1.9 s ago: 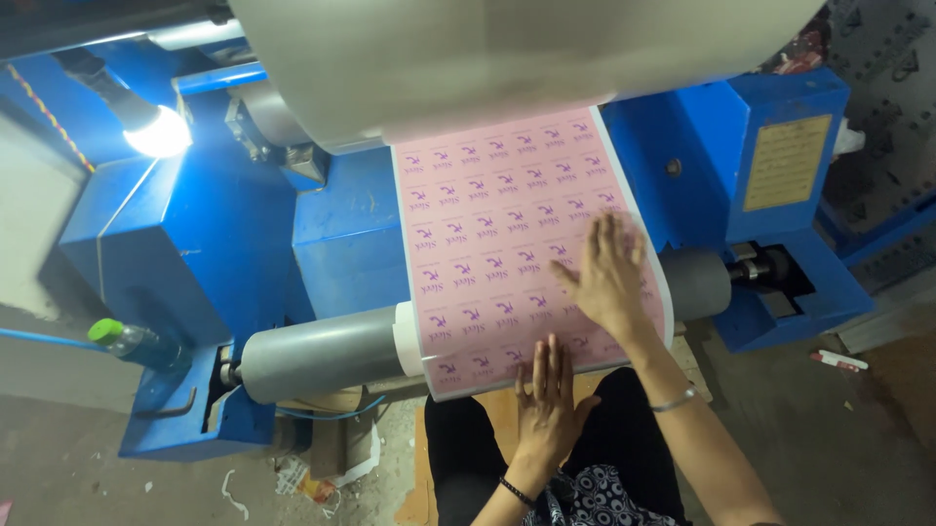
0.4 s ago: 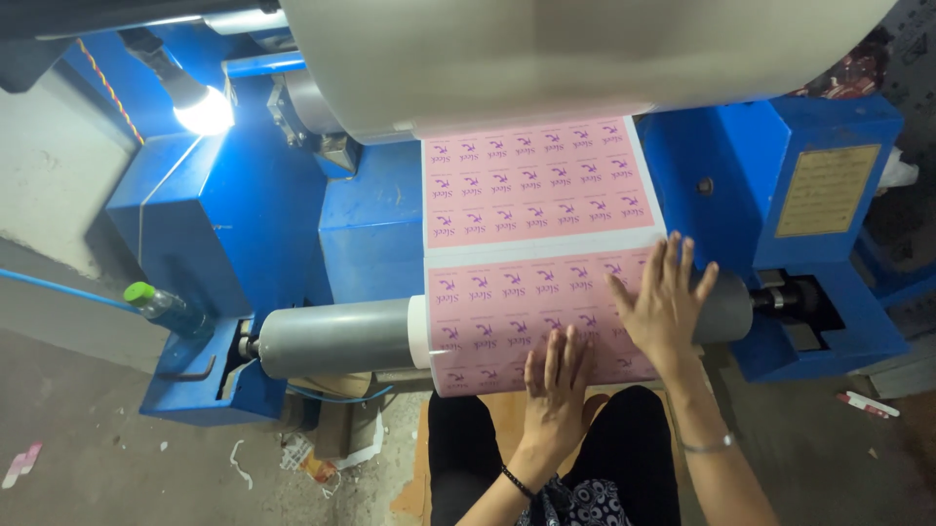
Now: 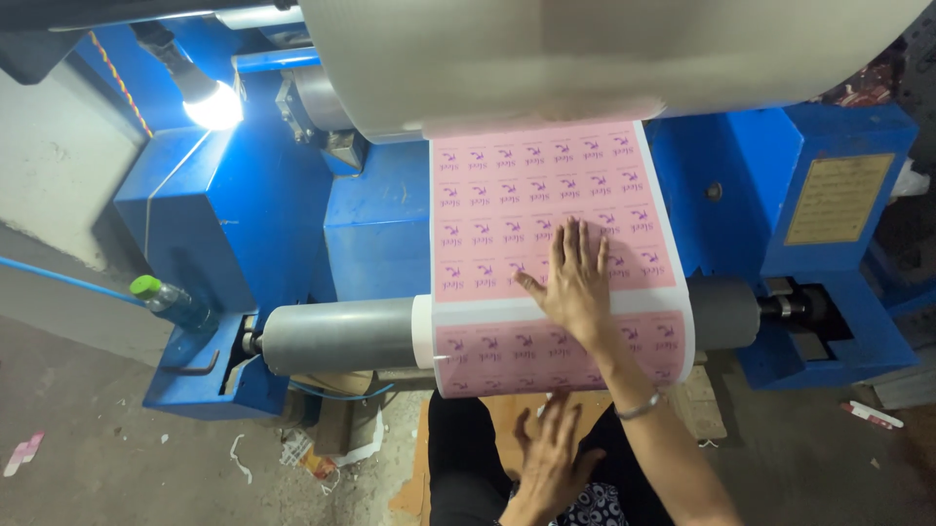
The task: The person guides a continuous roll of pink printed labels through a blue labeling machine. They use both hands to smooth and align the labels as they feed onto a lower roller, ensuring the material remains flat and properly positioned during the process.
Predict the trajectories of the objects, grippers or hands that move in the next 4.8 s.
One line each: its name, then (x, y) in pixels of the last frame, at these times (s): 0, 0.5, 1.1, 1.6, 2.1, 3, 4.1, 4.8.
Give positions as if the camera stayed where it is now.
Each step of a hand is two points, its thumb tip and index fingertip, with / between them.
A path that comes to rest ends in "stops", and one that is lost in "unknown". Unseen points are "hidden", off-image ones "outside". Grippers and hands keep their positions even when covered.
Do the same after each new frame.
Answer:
left hand: (601, 451)/(574, 400) (519, 272)/(469, 236) (534, 294)/(482, 258) (549, 371)/(500, 329) (541, 390)/(504, 353) (546, 302)/(501, 263) (548, 365)/(505, 321) (557, 324)/(517, 278)
right hand: (515, 271)/(564, 220) (524, 343)/(567, 296) (562, 403)/(580, 371) (565, 222)/(602, 171) (555, 296)/(582, 251) (588, 405)/(611, 374) (565, 314)/(590, 272) (585, 411)/(602, 379)

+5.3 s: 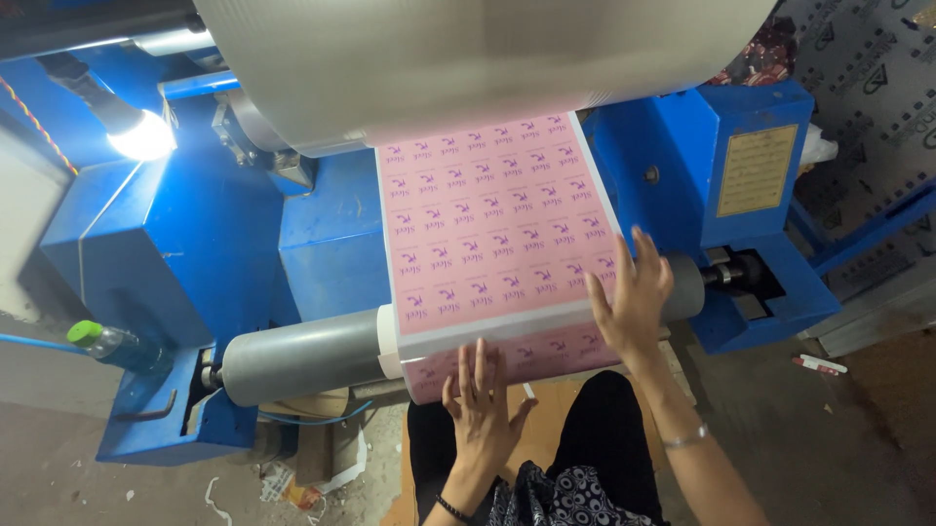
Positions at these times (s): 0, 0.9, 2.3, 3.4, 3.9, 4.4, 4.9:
left hand: (535, 403)/(495, 353) (468, 283)/(412, 252) (458, 275)/(401, 247) (459, 276)/(399, 250) (457, 265)/(400, 241) stops
right hand: (589, 275)/(620, 236) (545, 245)/(571, 201) (609, 389)/(638, 351) (544, 240)/(593, 207) (571, 321)/(614, 277) (610, 333)/(636, 301) (567, 246)/(609, 206)

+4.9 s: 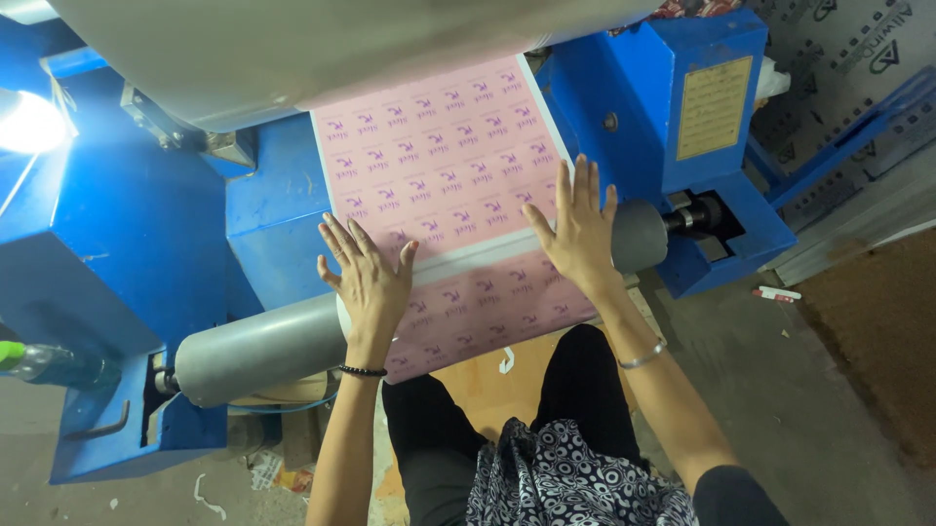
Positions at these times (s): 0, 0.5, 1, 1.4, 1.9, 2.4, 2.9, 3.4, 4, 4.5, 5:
pink printed label sheet roll: (458, 221) (460, 222) (455, 216) (462, 220) (453, 218) (457, 227) (467, 234) (469, 232) (474, 238) (486, 225) (476, 211)
left hand: (412, 244)/(346, 223) (415, 242)/(348, 222) (486, 277)/(426, 229) (495, 312)/(443, 262) (459, 277)/(390, 234) (468, 284)/(410, 244) (448, 275)/(392, 244) (465, 362)/(422, 323) (432, 277)/(359, 268) (479, 351)/(416, 326) (471, 390)/(412, 376)
right hand: (527, 209)/(567, 163) (503, 210)/(551, 165) (519, 263)/(562, 200) (469, 243)/(511, 178) (517, 236)/(558, 175) (470, 270)/(506, 205) (523, 330)/(538, 284) (512, 236)/(557, 189) (537, 336)/(569, 286) (596, 302)/(617, 269) (557, 236)/(596, 198)

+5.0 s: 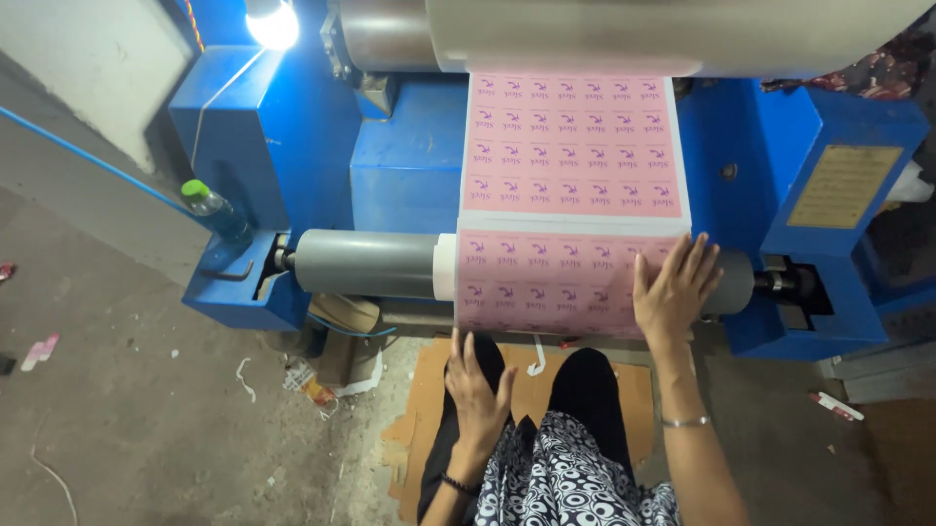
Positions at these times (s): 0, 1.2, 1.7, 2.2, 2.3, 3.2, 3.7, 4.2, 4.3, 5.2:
pink printed label sheet roll: (572, 209) (561, 224) (567, 227) (559, 227) (561, 225) (559, 226) (566, 233) (567, 231) stops
left hand: (513, 366)/(466, 334) (525, 346)/(478, 311) (523, 239)/(467, 209) (552, 301)/(504, 256) (548, 317)/(506, 268) (518, 251)/(461, 219) (569, 291)/(530, 244) (553, 370)/(531, 318) (556, 379)/(529, 327) (555, 247)/(511, 207)
right hand: (639, 257)/(690, 234) (595, 250)/(642, 219) (601, 326)/(649, 296) (647, 325)/(675, 299) (651, 289)/(697, 261) (559, 320)/(597, 285) (593, 363)/(621, 334) (582, 227)/(637, 196) (564, 236)/(617, 203) (580, 356)/(608, 325)

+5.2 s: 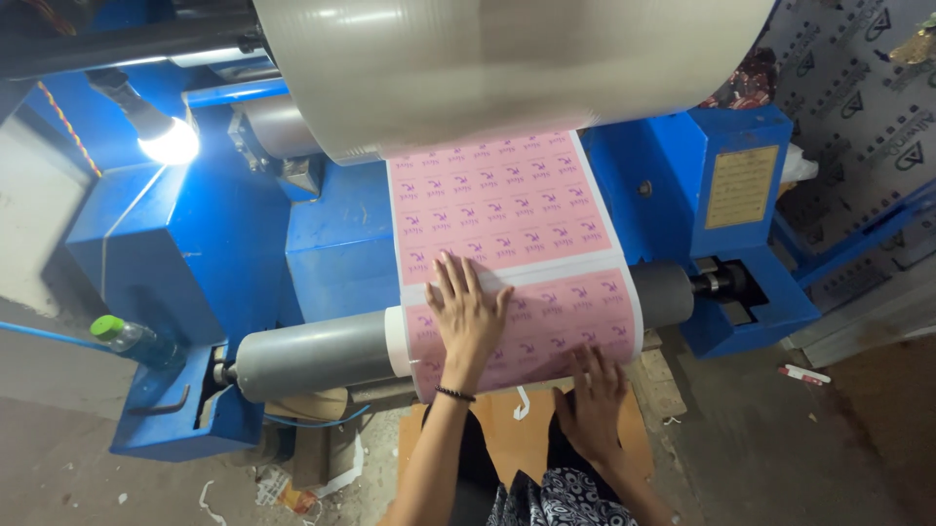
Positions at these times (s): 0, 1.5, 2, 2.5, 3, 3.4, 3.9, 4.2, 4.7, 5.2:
left hand: (508, 287)/(458, 256) (518, 268)/(472, 239) (532, 359)/(492, 316) (510, 388)/(455, 350) (510, 261)/(449, 236) (550, 355)/(503, 310) (552, 422)/(510, 375) (482, 351)/(431, 322) (517, 266)/(465, 238) (537, 362)/(499, 318)
right hand: (555, 388)/(574, 352) (557, 374)/(587, 340) (574, 288)/(621, 245) (503, 310)/(539, 257) (520, 372)/(556, 326) (578, 350)/(619, 313) (495, 276)/(537, 229) (499, 326)/(536, 277) (515, 382)/(544, 341) (573, 280)/(617, 243)

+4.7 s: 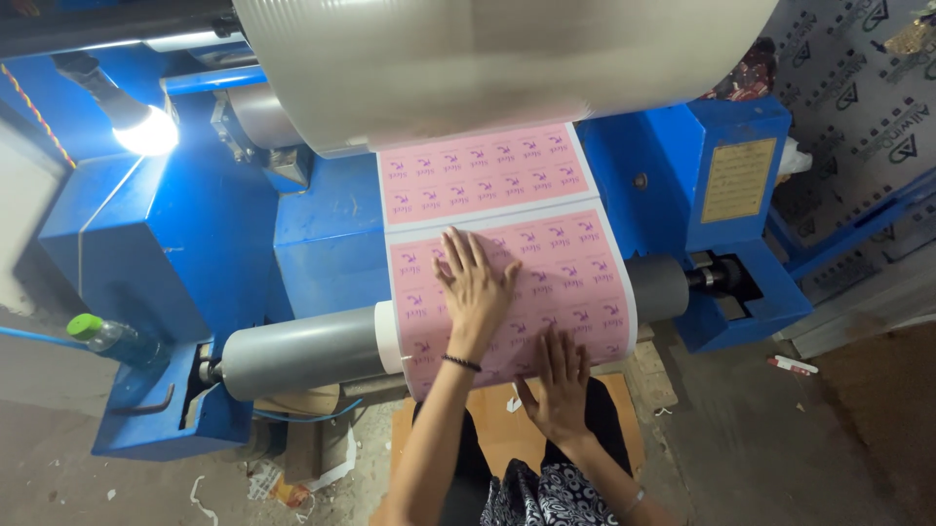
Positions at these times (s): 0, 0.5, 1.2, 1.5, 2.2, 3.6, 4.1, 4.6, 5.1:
left hand: (517, 262)/(464, 232) (537, 358)/(498, 314) (477, 319)/(429, 291) (494, 256)/(446, 228) (527, 357)/(490, 313) (534, 305)/(493, 267) (542, 382)/(509, 337) (493, 330)/(448, 303) (526, 281)/(485, 248)
right hand: (515, 378)/(544, 337) (573, 275)/(618, 238) (523, 321)/(562, 275) (529, 366)/(570, 318) (570, 272)/(613, 235) (571, 371)/(598, 336) (522, 262)/(565, 224) (522, 335)/(557, 291) (543, 392)/(565, 356)

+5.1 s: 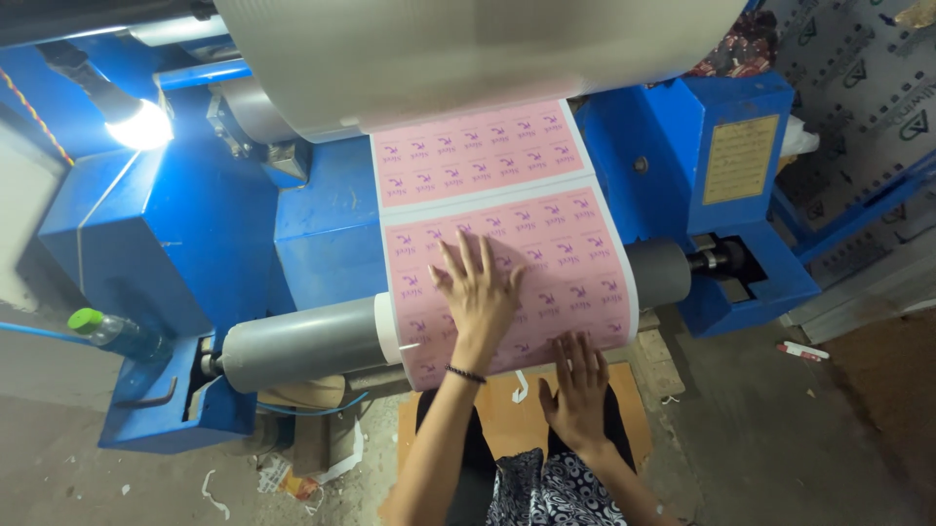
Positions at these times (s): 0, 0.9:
left hand: (520, 267)/(479, 236) (525, 390)/(482, 353)
right hand: (540, 378)/(560, 342) (487, 291)/(515, 242)

